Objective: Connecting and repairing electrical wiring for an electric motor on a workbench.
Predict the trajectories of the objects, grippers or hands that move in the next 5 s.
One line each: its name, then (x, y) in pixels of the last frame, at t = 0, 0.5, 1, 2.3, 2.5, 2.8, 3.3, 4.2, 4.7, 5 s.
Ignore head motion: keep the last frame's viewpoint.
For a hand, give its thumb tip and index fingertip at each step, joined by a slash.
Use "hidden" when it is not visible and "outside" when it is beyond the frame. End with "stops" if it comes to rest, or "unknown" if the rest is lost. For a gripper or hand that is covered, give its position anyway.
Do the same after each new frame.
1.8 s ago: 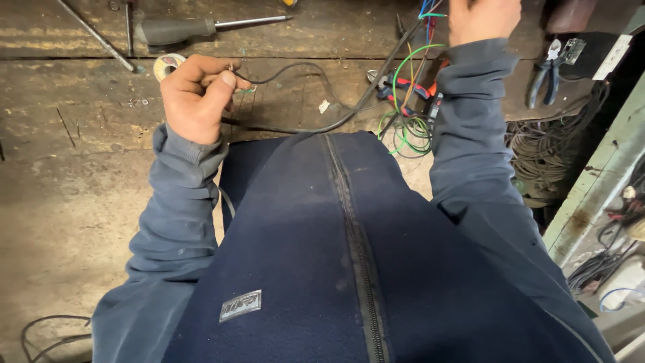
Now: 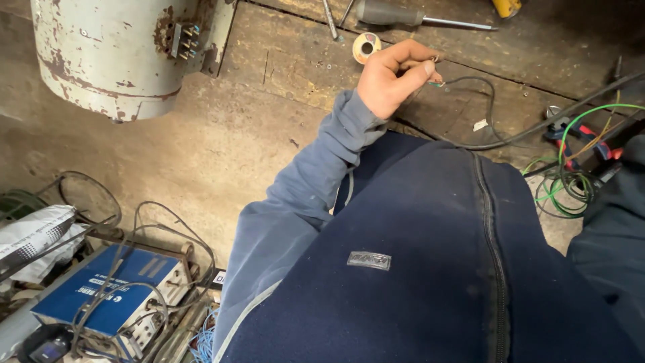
thick black multi-core cable: (509, 141) (514, 139) (500, 143) (502, 144) (500, 143) (498, 153) (499, 152) (578, 94) (591, 96) (583, 92)
thin black wire lead: (486, 82) (492, 80) (485, 83) (506, 79) (506, 73) (540, 56) stops
coiled green wire: hidden hidden (563, 125) (604, 110) (598, 110) outside (627, 116) stops
left hand: (428, 68)/(436, 58) (430, 66)/(439, 56) (419, 72)/(427, 65) (424, 71)/(433, 63) (417, 64)/(424, 50) (407, 57)/(406, 23) (425, 50)/(428, 34) (485, 120)/(483, 112) (498, 108)/(499, 116) (494, 101)/(496, 111)

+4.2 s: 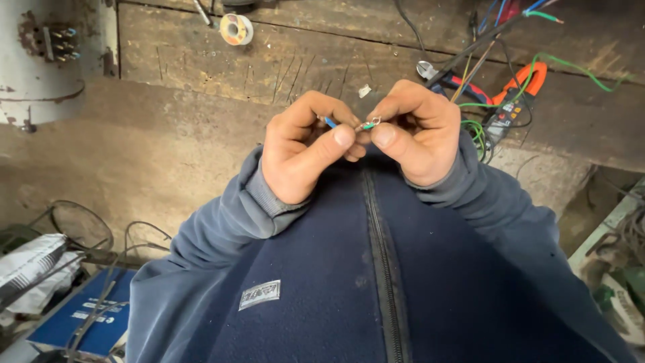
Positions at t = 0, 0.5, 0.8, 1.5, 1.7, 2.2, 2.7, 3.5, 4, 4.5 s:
thick black multi-core cable: (435, 79) (448, 77) (442, 74) (437, 66) (381, 100) (382, 98) (377, 102) (371, 100) (427, 87) (447, 85)
left hand: (346, 133)/(348, 123) (356, 117)/(368, 121) (350, 110)/(364, 115) (367, 125)/(372, 116) (369, 130)/(369, 121) (374, 131)/(364, 127) (365, 127)/(364, 124) (372, 150)/(367, 134) (372, 154)/(368, 139) (356, 129)/(354, 123)
right hand: (375, 131)/(376, 119) (399, 131)/(396, 118) (393, 129)/(394, 121) (397, 108)/(408, 99) (392, 113)/(398, 97) (382, 125)/(394, 117) (392, 102)/(390, 99) (390, 145)/(388, 140) (394, 142)/(392, 156) (385, 145)/(389, 123)

